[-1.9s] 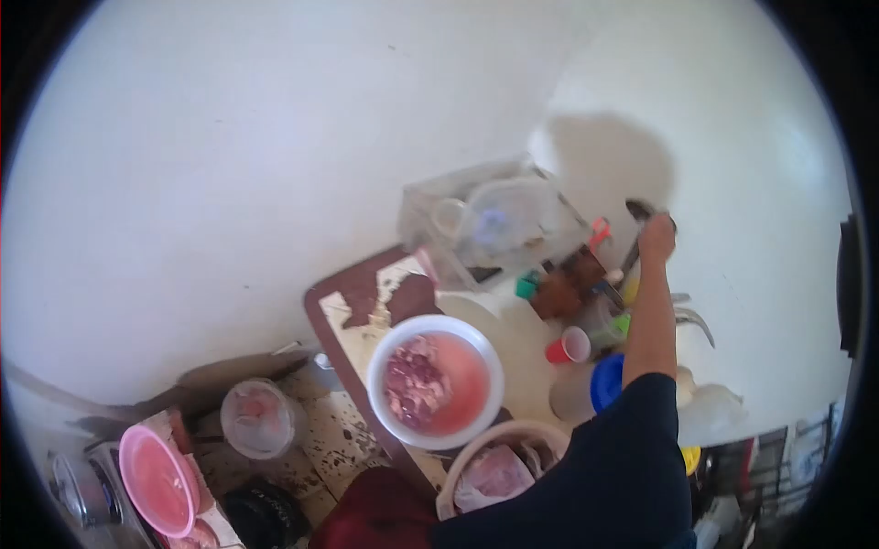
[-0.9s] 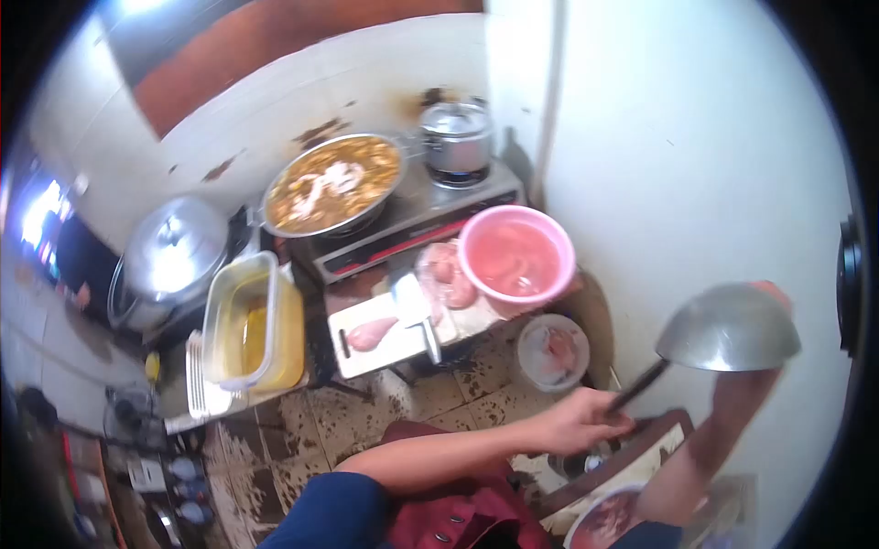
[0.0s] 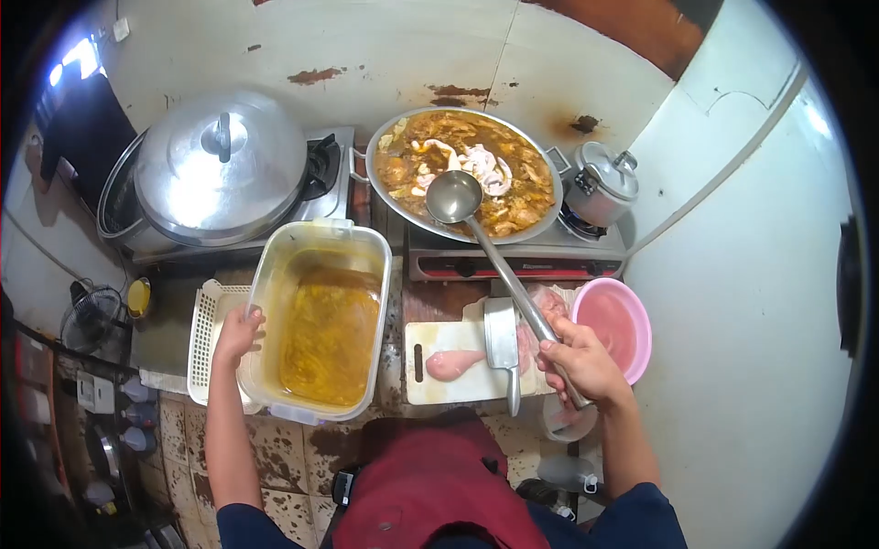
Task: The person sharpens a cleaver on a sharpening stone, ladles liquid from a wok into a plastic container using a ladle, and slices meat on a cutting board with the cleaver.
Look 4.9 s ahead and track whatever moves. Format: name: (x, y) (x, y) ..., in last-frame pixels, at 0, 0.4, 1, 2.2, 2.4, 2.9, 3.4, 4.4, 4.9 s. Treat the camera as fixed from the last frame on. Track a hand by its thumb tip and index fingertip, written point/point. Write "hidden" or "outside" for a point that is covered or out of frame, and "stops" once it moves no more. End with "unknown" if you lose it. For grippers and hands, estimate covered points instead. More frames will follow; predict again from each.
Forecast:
long steel ladle: (492, 253) (491, 237) (486, 239) (464, 227) (432, 257) (388, 304) (500, 240) (501, 237) (501, 232)
clear rectangular plastic container: (319, 321) (330, 319) (345, 321) stops
left hand: (260, 313)/(259, 310) (271, 332)/(270, 332) (290, 348)/(280, 343) stops
right hand: (543, 346)/(535, 315) (552, 318)/(538, 297) (553, 302)/(538, 286) (575, 289)/(546, 275) (552, 331)/(528, 304) (535, 414)/(502, 361) (563, 315)/(551, 290) (573, 288)/(552, 281) (591, 285)/(566, 274)

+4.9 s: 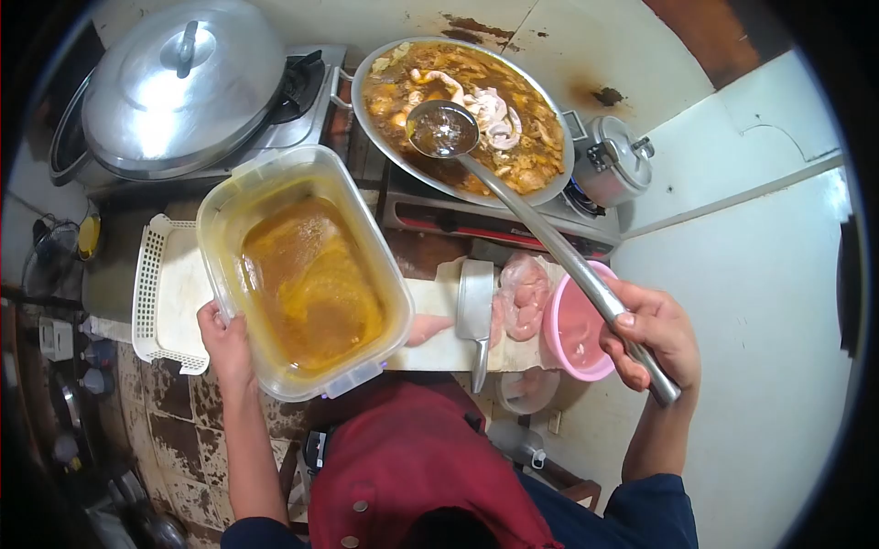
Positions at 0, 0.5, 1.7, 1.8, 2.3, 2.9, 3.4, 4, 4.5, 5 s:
long steel ladle: (522, 210) (394, 253) (500, 220) (500, 221) (520, 223) (440, 227) (388, 273) (518, 227) (514, 225) (521, 224)
right hand: (625, 314)/(590, 284) (539, 405)/(515, 339) (565, 315)/(545, 291) (565, 316)/(546, 296) (597, 302)/(571, 287) (589, 372)/(558, 315) (549, 447)/(534, 379) (570, 326)/(555, 297) (587, 311)/(562, 293) (618, 335)/(584, 301)

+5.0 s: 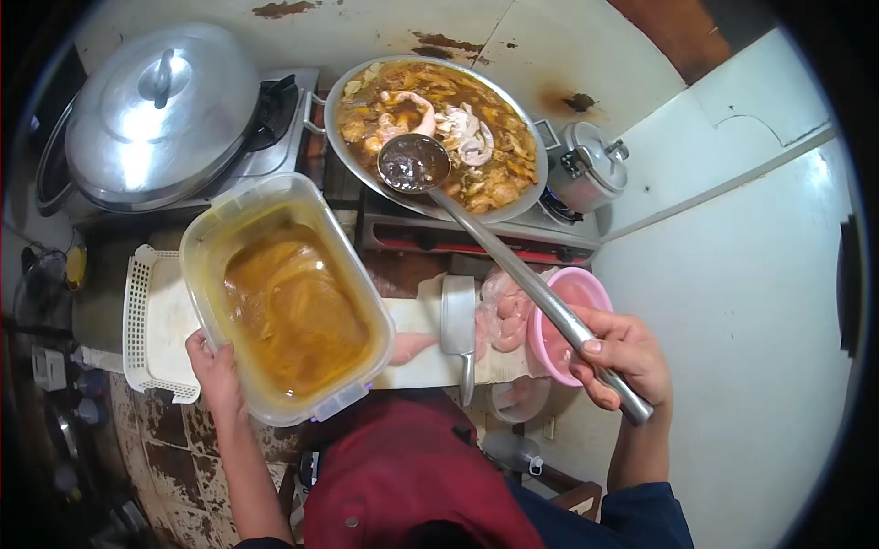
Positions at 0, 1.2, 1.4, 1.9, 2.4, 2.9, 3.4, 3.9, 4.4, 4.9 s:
long steel ladle: (490, 243) (491, 240) (501, 240) (494, 247) (499, 246) (388, 282) (353, 297) (463, 218) (449, 227) (458, 230)
right hand: (592, 344)/(558, 313) (569, 373)/(546, 341) (551, 345)/(536, 322) (550, 333)/(533, 320) (597, 339)/(558, 320) (542, 435)/(510, 382) (532, 465)/(514, 402) (522, 327)/(507, 296) (505, 314)/(494, 311) (523, 298)/(504, 290)

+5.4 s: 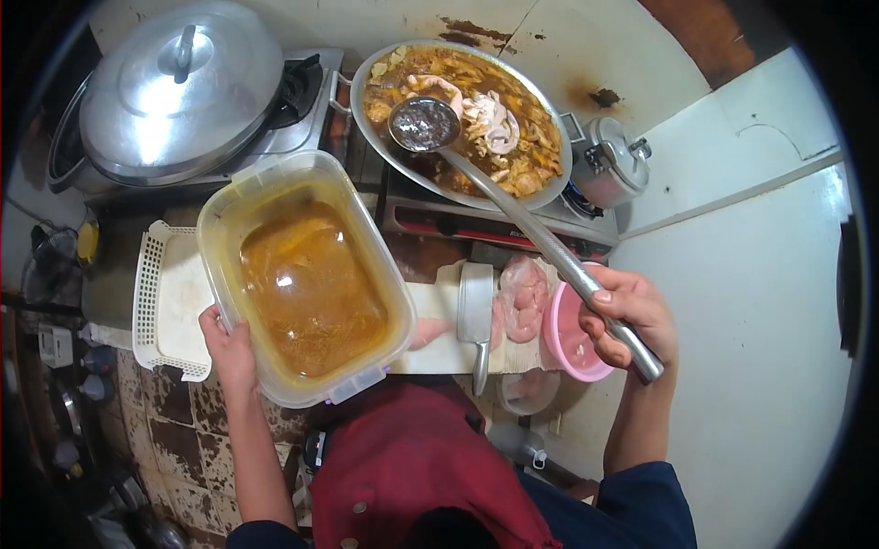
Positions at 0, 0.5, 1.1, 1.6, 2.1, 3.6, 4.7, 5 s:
long steel ladle: (505, 203) (420, 269) (478, 241) (508, 230) (511, 235) (460, 241) (524, 220) (510, 221)
right hand: (602, 293)/(570, 282) (560, 423)/(536, 368) (616, 395)/(580, 361) (565, 329)/(548, 307) (579, 318)/(557, 305) (587, 398)/(561, 358) (584, 300)/(563, 289) (613, 345)/(575, 322)

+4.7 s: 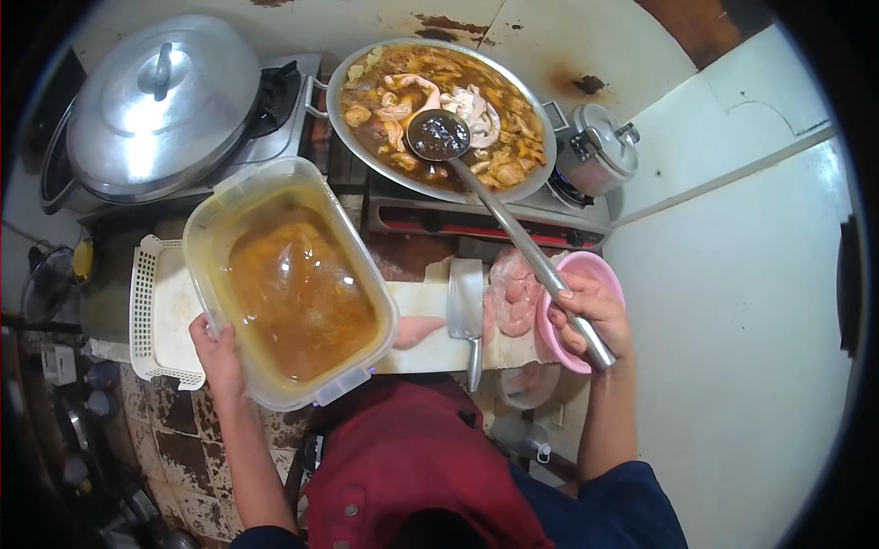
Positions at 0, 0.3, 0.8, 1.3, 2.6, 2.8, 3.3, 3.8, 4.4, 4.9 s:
long steel ladle: (497, 211) (485, 209) (393, 280) (452, 205) (540, 175) (540, 164) (520, 184) (486, 183) (481, 177) (466, 99)
right hand: (564, 290)/(543, 280) (593, 337)/(552, 314) (508, 458)/(493, 392) (560, 445)/(550, 372) (577, 213)/(569, 212) (583, 239)/(574, 231) (580, 323)/(579, 274) (545, 304)/(552, 258) (525, 257)/(524, 223) (527, 182)/(516, 139)

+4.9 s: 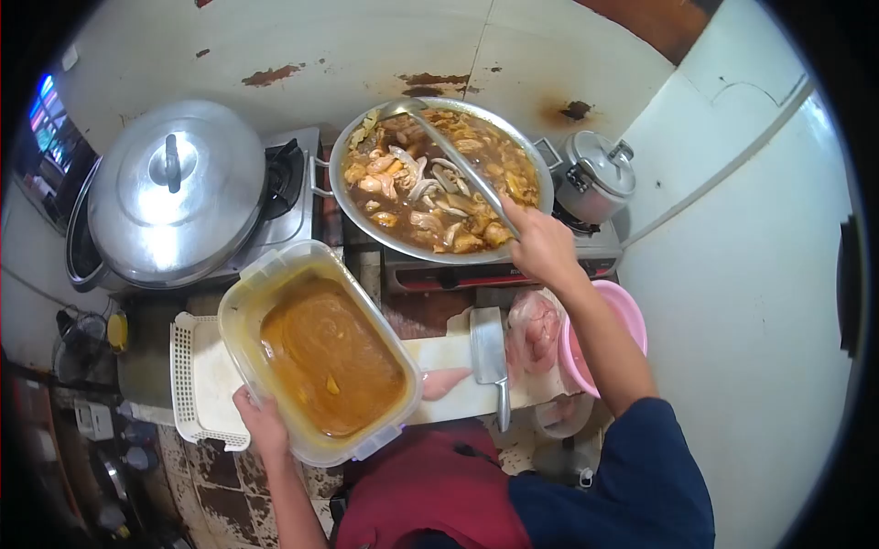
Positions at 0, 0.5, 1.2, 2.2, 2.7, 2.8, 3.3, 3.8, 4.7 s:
long steel ladle: (457, 161) (453, 194) (465, 243) (475, 278) stops
clear rectangular plastic container: (320, 354) (324, 352) (321, 353) (342, 419) (487, 517) (528, 521) (633, 524) (650, 530) (645, 532)
left hand: (267, 395)/(255, 383) (272, 398)/(254, 378) (280, 408)/(256, 360) (278, 474)/(262, 398) outside/(444, 496) outside/(510, 496) (661, 511)/(674, 500) (686, 506)/(684, 515) (591, 456)/(597, 441)
right hand: (522, 238)/(506, 198) (510, 286)/(489, 245) (476, 330)/(493, 296) (425, 461)/(427, 458) outside outside outside (646, 547)/outside (624, 547)/(619, 547)

